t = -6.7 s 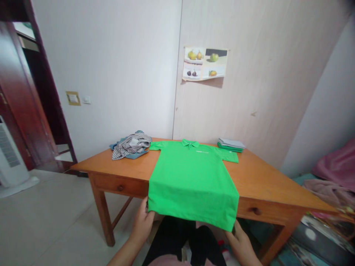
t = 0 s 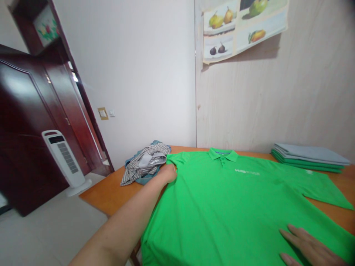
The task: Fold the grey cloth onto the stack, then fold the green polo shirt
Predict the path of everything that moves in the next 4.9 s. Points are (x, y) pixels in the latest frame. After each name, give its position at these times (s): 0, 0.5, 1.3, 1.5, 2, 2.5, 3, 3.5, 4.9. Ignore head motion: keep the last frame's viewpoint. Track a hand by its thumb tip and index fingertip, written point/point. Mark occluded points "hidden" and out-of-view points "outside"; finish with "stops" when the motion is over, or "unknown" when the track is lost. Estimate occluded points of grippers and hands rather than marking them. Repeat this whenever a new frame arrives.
green polo shirt: (233, 201) (232, 203) (226, 204) (226, 204) (226, 204) (226, 204) (226, 204) (226, 204) (227, 208)
left hand: (174, 173)/(172, 169) (180, 175)/(176, 174) (189, 203)/(185, 185) (186, 204)/(182, 185) (213, 192)/(206, 181) (216, 190)/(209, 180) stops

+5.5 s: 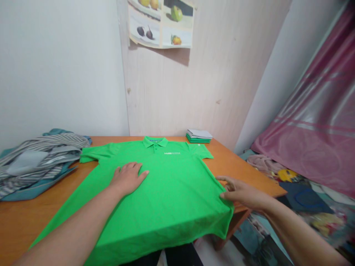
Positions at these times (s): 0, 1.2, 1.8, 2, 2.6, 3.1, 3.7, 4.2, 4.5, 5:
left hand: (147, 172)/(142, 165) (148, 173)/(141, 166) (141, 170)/(133, 165) (138, 164)/(130, 164) (139, 163)/(136, 160) stops
right hand: (221, 194)/(215, 179) (189, 185)/(191, 174) (194, 188)/(192, 177) (191, 179)/(189, 173) (166, 147)/(165, 149) (157, 148)/(155, 146) (158, 146)/(157, 147) (159, 145)/(158, 147) (164, 142)/(162, 143) (154, 144)/(155, 145)

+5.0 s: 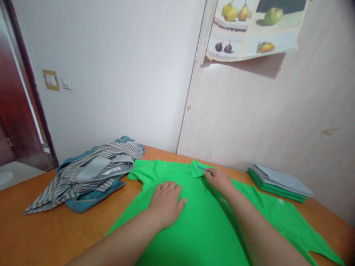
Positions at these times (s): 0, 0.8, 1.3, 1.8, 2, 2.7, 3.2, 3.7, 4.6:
right hand: (205, 173)/(205, 172) (194, 178)/(200, 178) (202, 177)/(209, 173) (200, 177)/(207, 171) (195, 179)/(201, 170) (193, 180)/(198, 172) (213, 176)/(214, 175) (217, 196)/(225, 188) (210, 201)/(209, 187)

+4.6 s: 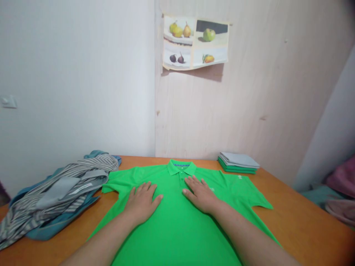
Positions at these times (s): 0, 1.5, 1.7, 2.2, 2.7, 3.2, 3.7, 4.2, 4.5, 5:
left hand: (161, 197)/(156, 187) (125, 172)/(126, 173) (143, 171)/(145, 172) (152, 172)/(148, 167) (169, 173)/(166, 167) (161, 170)/(157, 168) (156, 173)/(151, 167) (123, 170)/(121, 169) (118, 175)/(116, 170) (119, 175)/(115, 171)

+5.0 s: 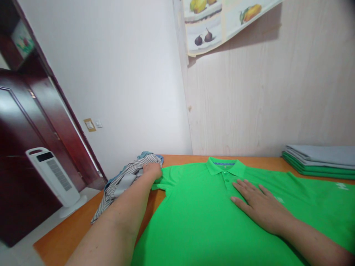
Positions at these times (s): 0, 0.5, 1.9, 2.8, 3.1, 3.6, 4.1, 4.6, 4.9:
left hand: (163, 171)/(160, 168) (165, 162)/(165, 162) (177, 184)/(176, 182) (164, 195)/(170, 193) (179, 201)/(182, 195) (180, 192)/(180, 195) (178, 197)/(177, 197) (187, 197)/(186, 199) (196, 181)/(199, 181)

